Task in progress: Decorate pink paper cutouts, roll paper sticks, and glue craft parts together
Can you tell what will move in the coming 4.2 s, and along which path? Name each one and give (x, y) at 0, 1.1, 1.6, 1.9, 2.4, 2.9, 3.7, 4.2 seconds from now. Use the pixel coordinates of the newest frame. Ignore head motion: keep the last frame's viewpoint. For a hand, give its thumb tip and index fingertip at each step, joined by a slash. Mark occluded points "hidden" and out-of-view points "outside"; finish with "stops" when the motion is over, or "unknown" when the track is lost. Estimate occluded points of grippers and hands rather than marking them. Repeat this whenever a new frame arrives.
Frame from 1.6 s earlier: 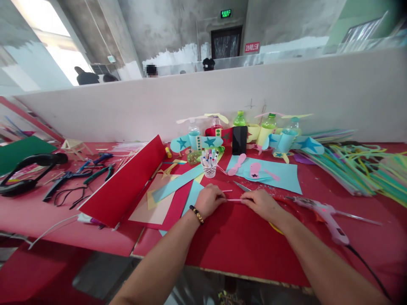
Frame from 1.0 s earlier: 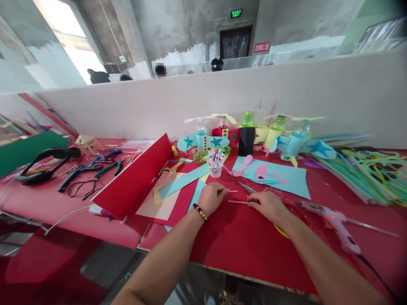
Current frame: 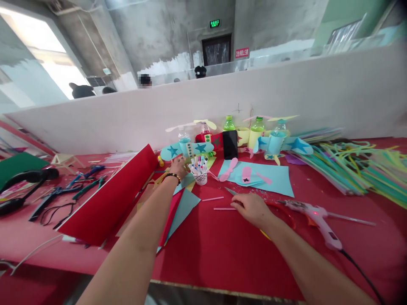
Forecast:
green plastic bottle: (188, 163) outside (252, 271) (259, 247) (260, 247) (260, 253) (245, 262) (247, 286)
thin pink paper stick: (225, 209) hidden (216, 239) (220, 237) (214, 228) (209, 225) (205, 224) hidden
left hand: (187, 171)/(187, 161) outside (207, 276)/(205, 262) (206, 259)/(205, 258) (198, 251)/(201, 251) (196, 250)/(199, 245) (198, 250)/(203, 237) (206, 214)/(206, 218)
right hand: (233, 203)/(232, 204) outside/(209, 303) outside/(248, 285) (273, 283)/(262, 259) (274, 284)/(261, 261) (273, 291)/(263, 263) outside/(258, 261) outside/(260, 276)

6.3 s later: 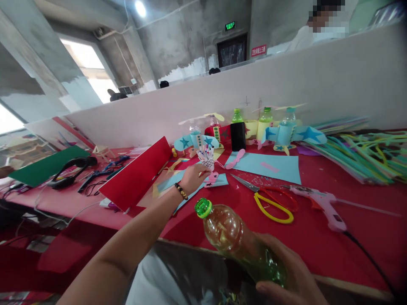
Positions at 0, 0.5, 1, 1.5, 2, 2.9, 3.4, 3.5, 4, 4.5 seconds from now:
green plastic bottle: (240, 246) (242, 244) (248, 241) (242, 247) (220, 248) (195, 212) (196, 213) (197, 213) (196, 211) (195, 211)
rounded blue paper wing: (219, 180) (219, 180) (219, 180) (219, 180) (219, 180) (217, 183) (216, 182) (217, 181) (221, 190) (224, 191)
pink paper propeller on a stick: (236, 160) (241, 158) (232, 166) (221, 175) stops
left hand: (211, 173)/(213, 173) (239, 166)/(237, 162) unknown
right hand: (262, 287)/(256, 239) (272, 290)/(268, 242) (272, 286)/(267, 240) (261, 289)/(256, 241) (239, 284)/(237, 238) (223, 184)/(222, 186) (224, 179)/(226, 183) (225, 178)/(225, 181) (235, 183)/(228, 185) (240, 183)/(228, 182)

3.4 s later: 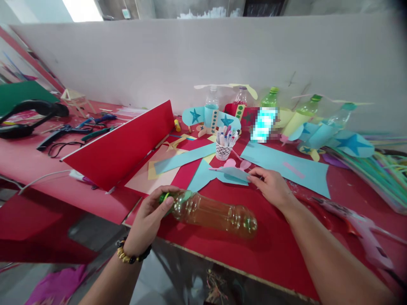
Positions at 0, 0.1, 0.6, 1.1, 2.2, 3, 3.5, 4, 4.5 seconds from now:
green plastic bottle: (210, 213) (211, 214) (209, 211) (208, 210) (188, 172) (183, 171) stops
rounded blue paper wing: (233, 175) (234, 175) (238, 186) (240, 187) (247, 184) (260, 207) stops
white marker with black cap: hidden hidden hidden hidden hidden hidden hidden (234, 136) (250, 122)
left hand: (172, 197)/(177, 191) (172, 197)/(176, 191) (173, 198)/(176, 191) (171, 197)/(175, 191) (175, 153)/(174, 148) (248, 208)/(249, 209) (256, 239)/(253, 222) (257, 244)/(252, 222) unknown
right hand: (250, 177)/(250, 181) (251, 176)/(249, 179) (262, 184)/(251, 184) (266, 184)/(250, 179) (265, 181)/(264, 179) (267, 197)/(250, 186) (260, 175)/(256, 174) (236, 140)/(235, 137) (260, 115)/(258, 116)

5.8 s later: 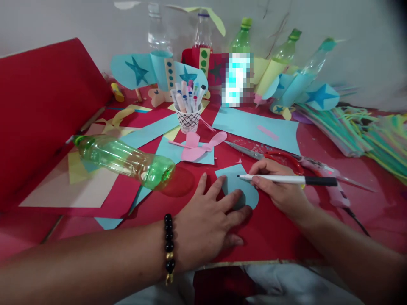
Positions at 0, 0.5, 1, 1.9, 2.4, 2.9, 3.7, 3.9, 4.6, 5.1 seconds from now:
thin pink paper stick: (185, 145) (185, 145) (185, 145) (185, 145) (185, 145) (183, 146) (233, 129) (248, 167) (244, 194) (245, 199)
rounded blue paper wing: (237, 186) (237, 186) (237, 186) (237, 186) (237, 186) (237, 186) (237, 186) (237, 186) (250, 216) (250, 219)
white marker with black cap: (287, 179) (283, 180) (283, 180) (255, 66) (192, 99) hidden hidden hidden hidden hidden
left hand: (247, 242)/(255, 211) (247, 239)/(254, 211) (246, 240)/(255, 212) (248, 245)/(247, 216) (248, 247)/(244, 217) (249, 246)/(247, 217) (245, 244)/(251, 215) (244, 248)/(250, 230) (241, 238)/(232, 239) (240, 236)/(258, 216)
right hand: (251, 176)/(252, 177) (248, 178)/(251, 180) (247, 176)/(249, 178) (244, 89)/(231, 78) (204, 100)/(189, 98) (185, 141)/(188, 146) (237, 138)/(235, 140) (262, 173)/(257, 173) (259, 206)/(254, 207) (263, 221)/(253, 216)

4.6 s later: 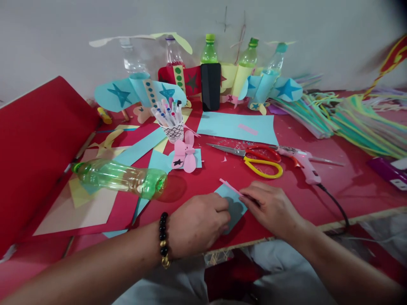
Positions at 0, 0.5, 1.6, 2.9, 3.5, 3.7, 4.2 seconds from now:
thin pink paper stick: (231, 188) (232, 193) (247, 191) (244, 219) (234, 212) (234, 212) (232, 207)
rounded blue paper wing: (231, 206) (233, 208) (237, 208) (233, 216) (233, 208) stops
pink hot glue gun: (301, 159) (301, 159) (330, 151) (314, 174) (310, 172) stops
left hand: (229, 226)/(223, 228) (229, 224)/(243, 205) (226, 219)/(241, 209) (240, 209)/(243, 207) (239, 231)/(236, 209) (242, 237)/(237, 206) (240, 226)/(235, 203)
right hand: (243, 197)/(240, 198) (247, 208)/(240, 206) (321, 170)/(320, 164) (305, 182)/(300, 183) (300, 181)/(297, 183) stops

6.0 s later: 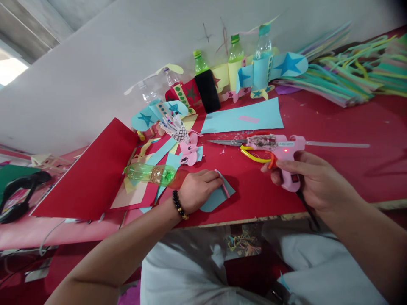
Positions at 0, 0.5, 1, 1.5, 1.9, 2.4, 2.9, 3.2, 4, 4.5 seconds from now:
pink hot glue gun: (284, 150) (283, 150) (273, 159) (265, 163) (257, 167) (249, 166) (245, 166) stops
left hand: (217, 184)/(223, 182) (218, 183)/(223, 179) (218, 193)/(223, 183) stops
right hand: (277, 161)/(276, 162) (276, 161)/(275, 162) (264, 170)/(266, 170) (260, 175)/(262, 176) (252, 179)/(256, 180) (245, 178)/(249, 174) (243, 179)/(243, 175) (242, 177)/(241, 170) (243, 179)/(239, 169) (244, 178)/(239, 168)

